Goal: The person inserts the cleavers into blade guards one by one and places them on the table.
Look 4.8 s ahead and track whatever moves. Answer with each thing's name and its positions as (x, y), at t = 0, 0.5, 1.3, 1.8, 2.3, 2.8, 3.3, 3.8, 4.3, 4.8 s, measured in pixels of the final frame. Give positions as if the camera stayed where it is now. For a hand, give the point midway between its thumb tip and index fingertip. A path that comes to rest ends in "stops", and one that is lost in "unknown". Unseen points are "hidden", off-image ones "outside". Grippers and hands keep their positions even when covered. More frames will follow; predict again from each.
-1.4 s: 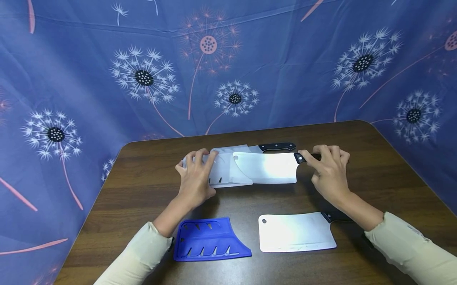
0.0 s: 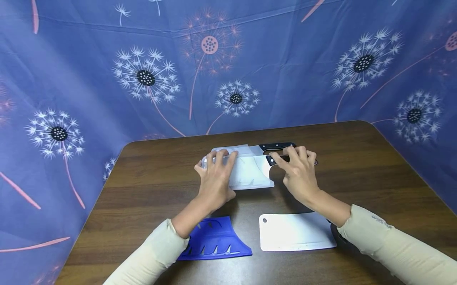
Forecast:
medium cleaver with black handle: (256, 168) (258, 170) (257, 175) (257, 178) (258, 185) stops
translucent white blade guard: (239, 173) (241, 175) (241, 181) (242, 184) (242, 189) stops
left hand: (237, 172) (240, 175) (241, 182) (242, 186) (242, 192) (242, 194) (238, 189) (227, 199) (222, 211) (216, 226)
right hand: (288, 161) (287, 163) (283, 166) (281, 170) (280, 177) (279, 179) (286, 174) (314, 184) (334, 195) (343, 205)

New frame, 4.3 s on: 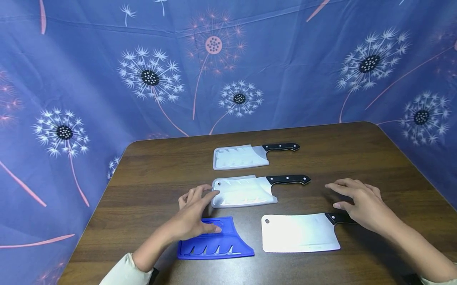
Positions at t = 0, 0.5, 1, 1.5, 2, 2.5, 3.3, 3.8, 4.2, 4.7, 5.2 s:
left hand: (224, 211) (219, 226) (219, 235) (221, 235) (222, 238) stops
right hand: (338, 197) (347, 207) (349, 211) (348, 214) (348, 214) unknown

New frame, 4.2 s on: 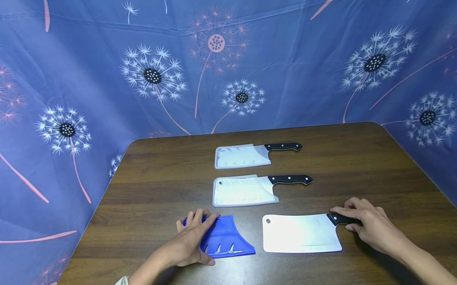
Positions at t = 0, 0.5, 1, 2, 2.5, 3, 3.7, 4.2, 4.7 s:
large cleaver with black handle: (317, 231) (317, 232) (317, 230) (322, 205) (322, 202) (321, 204) stops
blue blade guard: (216, 237) (216, 237) (216, 237) (215, 208) stops
left hand: (220, 240) (220, 240) (220, 240) (218, 212) stops
right hand: (346, 222) (347, 222) (347, 220) (363, 201) stops

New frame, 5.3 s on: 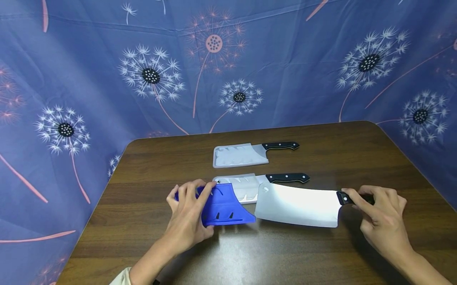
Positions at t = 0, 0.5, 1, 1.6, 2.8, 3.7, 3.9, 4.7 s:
large cleaver with black handle: (317, 206) (299, 227) (320, 196) (322, 197) (321, 199) (308, 200) (306, 200) (303, 203)
blue blade guard: (216, 205) (223, 198) (217, 198) (217, 197) (217, 197) (225, 200) stops
left hand: (217, 207) (226, 201) (220, 202) (219, 201) (219, 199) (227, 202) stops
right hand: (360, 199) (342, 213) (372, 195) (375, 196) (373, 197) (357, 195) (354, 195) (350, 195)

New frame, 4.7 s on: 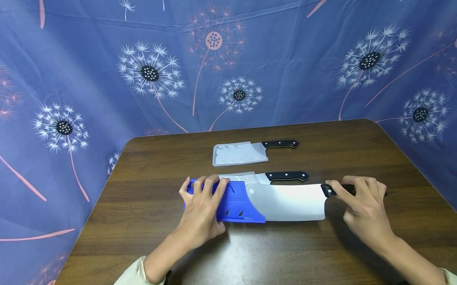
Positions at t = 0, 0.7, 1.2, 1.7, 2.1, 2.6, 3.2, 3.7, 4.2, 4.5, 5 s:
large cleaver with black handle: (303, 201) (296, 203) (291, 200) (288, 196) (290, 197) (276, 202) (269, 200) (268, 199) (270, 196) (270, 196) (271, 190)
blue blade guard: (226, 202) (231, 206) (231, 203) (231, 203) (232, 202) (247, 210) (244, 208) (244, 207) (246, 205) (245, 204) (246, 198)
left hand: (228, 202) (234, 206) (234, 205) (234, 205) (235, 205) (251, 212) (250, 210) (251, 210) (252, 207) (253, 206) (254, 200)
right hand: (350, 194) (342, 193) (335, 192) (331, 184) (332, 185) (310, 189) (301, 189) (301, 188) (304, 183) (305, 186) (309, 180)

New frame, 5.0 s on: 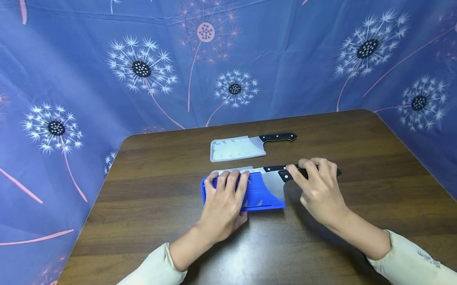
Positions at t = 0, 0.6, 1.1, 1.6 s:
large cleaver with black handle: (268, 185) (268, 189) (267, 192) (267, 198)
blue blade guard: (244, 193) (245, 197) (245, 199) (245, 205)
left hand: (252, 195) (256, 199) (255, 200) (256, 207)
right hand: (306, 174) (301, 176) (297, 180) (292, 187)

